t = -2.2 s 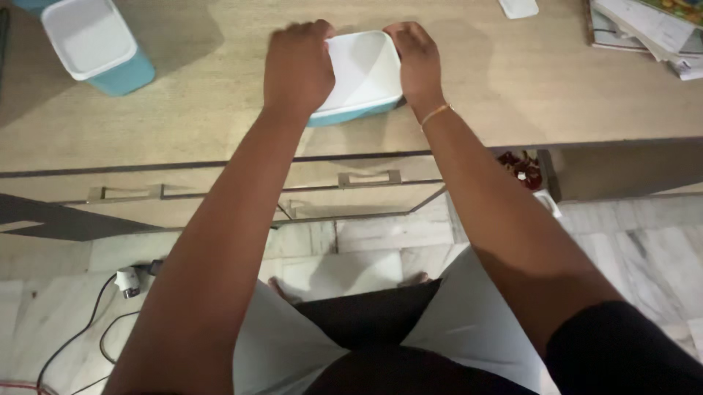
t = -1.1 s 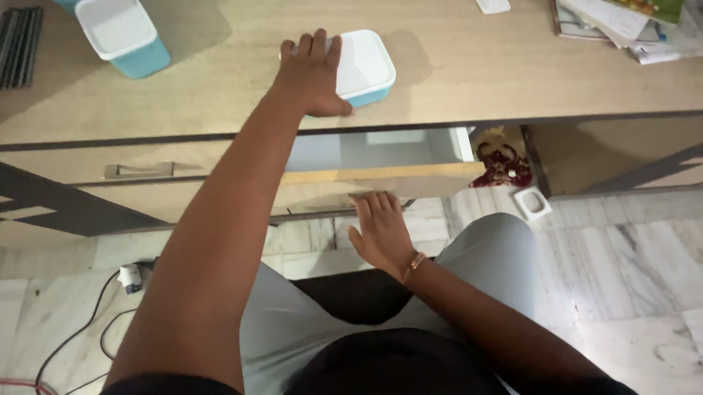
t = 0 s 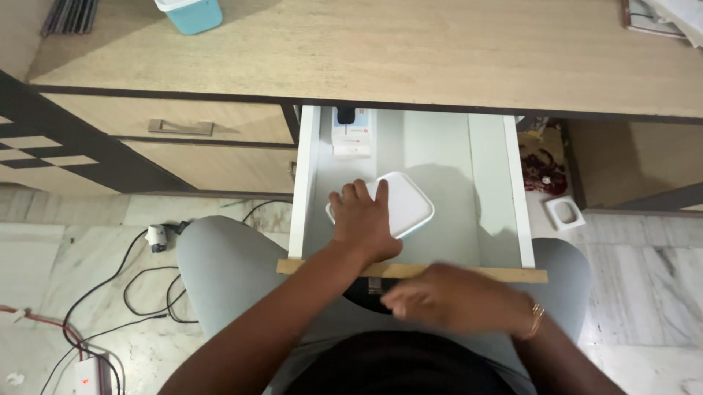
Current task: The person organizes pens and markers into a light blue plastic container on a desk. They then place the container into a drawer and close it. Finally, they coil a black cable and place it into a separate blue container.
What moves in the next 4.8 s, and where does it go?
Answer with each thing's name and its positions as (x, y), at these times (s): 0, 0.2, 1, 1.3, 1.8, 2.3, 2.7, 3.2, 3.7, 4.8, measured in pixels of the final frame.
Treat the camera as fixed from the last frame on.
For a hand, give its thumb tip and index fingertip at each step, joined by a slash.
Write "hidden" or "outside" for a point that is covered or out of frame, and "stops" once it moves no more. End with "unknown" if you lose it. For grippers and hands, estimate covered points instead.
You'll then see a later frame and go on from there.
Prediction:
wide shallow blue container with white lid: (387, 208) (376, 209) (373, 205) (376, 207) (388, 218) (395, 227) (390, 201) (385, 188) (358, 137) (372, 149)
small tall blue container with white lid: (192, 13) (192, 13) (192, 13) (192, 13) (192, 13) (192, 13) (192, 13) (192, 13) (192, 13) outside
small white product box with black picture: (351, 131) (351, 131) (384, 137) (451, 143) (461, 149) (453, 161) (450, 158) (446, 158) (449, 159) hidden
left hand: (391, 242)/(378, 182) (392, 247)/(366, 184) (396, 242)/(356, 181) (394, 240)/(356, 180) (395, 256)/(362, 180) (372, 276)/(366, 189) (381, 250)/(389, 193) (362, 215)/(383, 175) (349, 147)/(347, 126) outside
right hand: (398, 309)/(391, 302) (412, 197)/(408, 196) (369, 142)/(371, 114) (429, 140)/(429, 110) (418, 132)/(443, 102) (437, 127)/(441, 123) (438, 127)/(441, 121) (440, 130)/(444, 111) (442, 131)/(441, 125) (414, 120)/(434, 91)

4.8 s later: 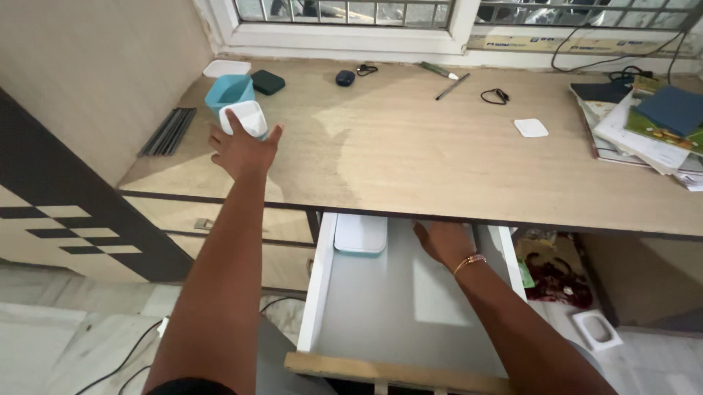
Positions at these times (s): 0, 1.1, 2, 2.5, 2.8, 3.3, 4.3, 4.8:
small tall blue container with white lid: (244, 121) (272, 158) (286, 174) (340, 236) (362, 266) (361, 251) (358, 249) (359, 257)
left hand: (279, 131)/(227, 112) (293, 177)/(271, 160) (309, 191)/(285, 175) (359, 263)/(336, 236) (375, 294)/(357, 262) (379, 278)/(357, 249) (360, 279)/(352, 252) (356, 283)/(354, 262)
right hand: (413, 226)/(430, 203) (407, 227)/(432, 220) (392, 237)/(406, 207) (389, 240)/(392, 224) (395, 233)/(392, 223) (383, 248)/(384, 219) (377, 266)/(383, 226) (378, 286)/(388, 227)

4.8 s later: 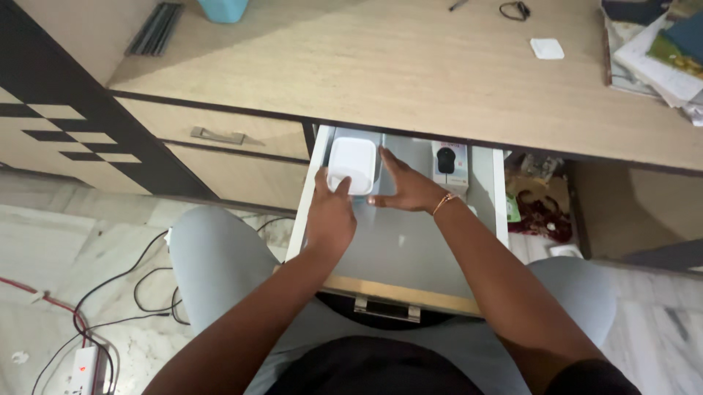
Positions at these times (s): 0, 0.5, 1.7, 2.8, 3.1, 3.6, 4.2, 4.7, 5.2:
small tall blue container with white lid: (353, 168) (355, 168) (352, 155) (349, 140) (345, 142) (345, 142) hidden hidden hidden
white drawer with wooden front and metal handle: (398, 230) (398, 230) (398, 230) (398, 230) (398, 230) (399, 220) (399, 196) (395, 188) (398, 179)
left hand: (349, 199)/(347, 179) (359, 202)/(351, 202) (362, 208)/(354, 187) (364, 189)/(354, 164) (361, 182)/(354, 173) (328, 232)/(289, 198) (320, 190)/(298, 161) (320, 182)/(302, 150) (321, 177)/(305, 146)
right hand: (370, 204)/(384, 148) (365, 204)/(383, 155) (372, 185)/(380, 167) (376, 184)/(374, 141) (386, 175)/(385, 169) (458, 242)/(472, 213) (445, 205)/(478, 167) (442, 197)/(476, 159) (445, 190)/(479, 155)

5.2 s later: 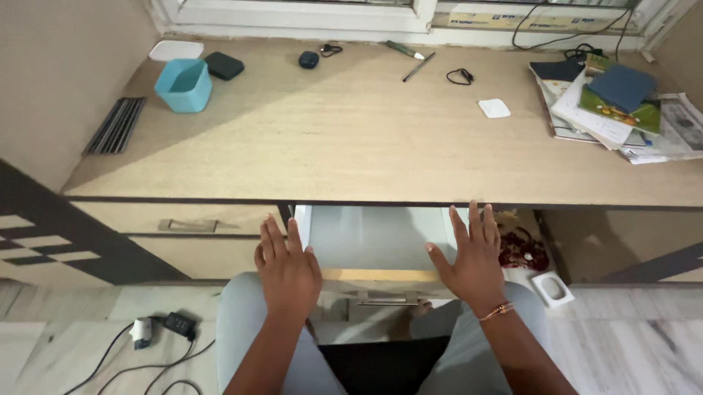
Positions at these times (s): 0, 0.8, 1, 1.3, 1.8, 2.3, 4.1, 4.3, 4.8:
white drawer with wooden front and metal handle: (384, 246) (385, 200) (385, 200) (385, 200) hidden hidden hidden hidden hidden
open blue container without lid: (183, 86) (183, 86) (183, 86) (183, 86) (183, 86) (183, 86) (183, 86) (183, 86) (375, 87)
long black cable: (560, 41) (560, 41) (560, 41) (560, 41) (560, 41) (560, 41) (560, 41) (558, 25) outside
left hand: (307, 249)/(288, 221) (324, 196)/(301, 185) (319, 193)/(305, 183) (348, 238)/(349, 236) (373, 293)/(363, 281) (324, 201)/(303, 181) (347, 63)/(354, 74) (352, 62)/(359, 70) (361, 100)/(374, 66)
right hand: (429, 246)/(453, 209) (434, 188)/(439, 179) (438, 189)/(439, 178) (437, 184)/(437, 177) (330, 168)/(343, 167) (337, 170)/(343, 170) (503, 38)/(518, 36) (510, 28)/(535, 22) outside

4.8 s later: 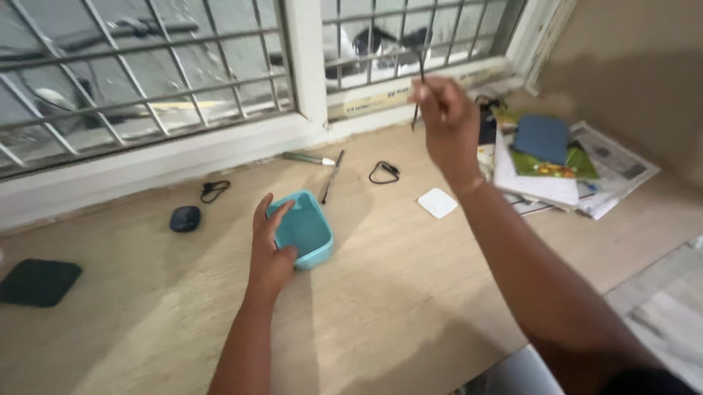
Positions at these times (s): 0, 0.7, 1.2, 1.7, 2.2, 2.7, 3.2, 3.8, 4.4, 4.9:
open blue container without lid: (301, 229) (227, 309) (223, 311) (251, 312) stops
long black cable: (426, 97) (353, 223) (297, 219) (238, 222) (238, 247) (230, 231) (230, 228) (233, 228) (219, 224) (213, 232)
left hand: (288, 249)/(288, 201) (205, 247)/(200, 207) (210, 208)/(222, 206) (240, 216)/(248, 217) (226, 239)/(241, 213) (215, 219)/(213, 221) (231, 235)/(243, 203) (245, 216)/(254, 210) (228, 211)/(246, 188) (203, 222)/(233, 215)
right hand: (418, 88)/(415, 86) (291, 215)/(289, 207) (275, 209)/(276, 209) (251, 218)/(249, 218) (254, 227)/(247, 232) (253, 226)/(250, 217) (243, 228)/(239, 214) (255, 209)/(256, 203) (251, 231)/(235, 210) (244, 233)/(247, 215)

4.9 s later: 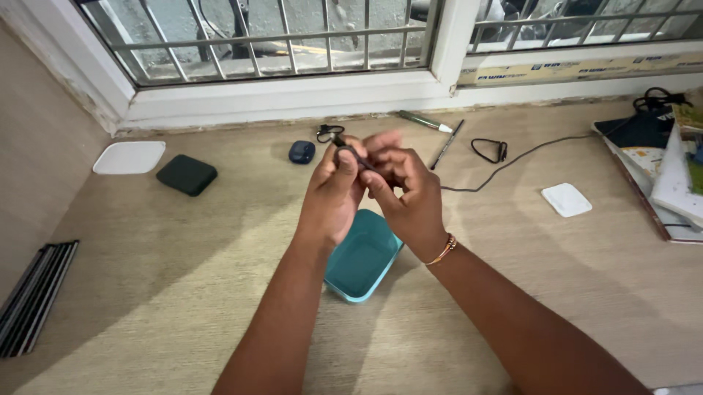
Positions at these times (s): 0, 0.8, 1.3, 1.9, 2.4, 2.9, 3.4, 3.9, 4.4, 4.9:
long black cable: (358, 160) (347, 186) (359, 170) (340, 147) (342, 152) (334, 161) (319, 188) (356, 168) (342, 152) (351, 159)
left hand: (340, 151)/(363, 154) (323, 136)/(331, 146) (360, 159)/(358, 177) (307, 138)/(314, 155) (331, 145)/(348, 144) (326, 142)/(337, 150) (308, 143)/(308, 145) (359, 177)/(354, 173) (336, 152)/(340, 157) (360, 160)/(362, 159)
right hand: (365, 176)/(372, 158) (363, 176)/(370, 175) (375, 164)/(384, 164) (378, 163)/(378, 161) (369, 174)/(365, 159) (362, 182)/(352, 159) (354, 187)/(361, 185) (365, 175)/(379, 170) (389, 159)/(388, 157) (365, 173)/(365, 164)

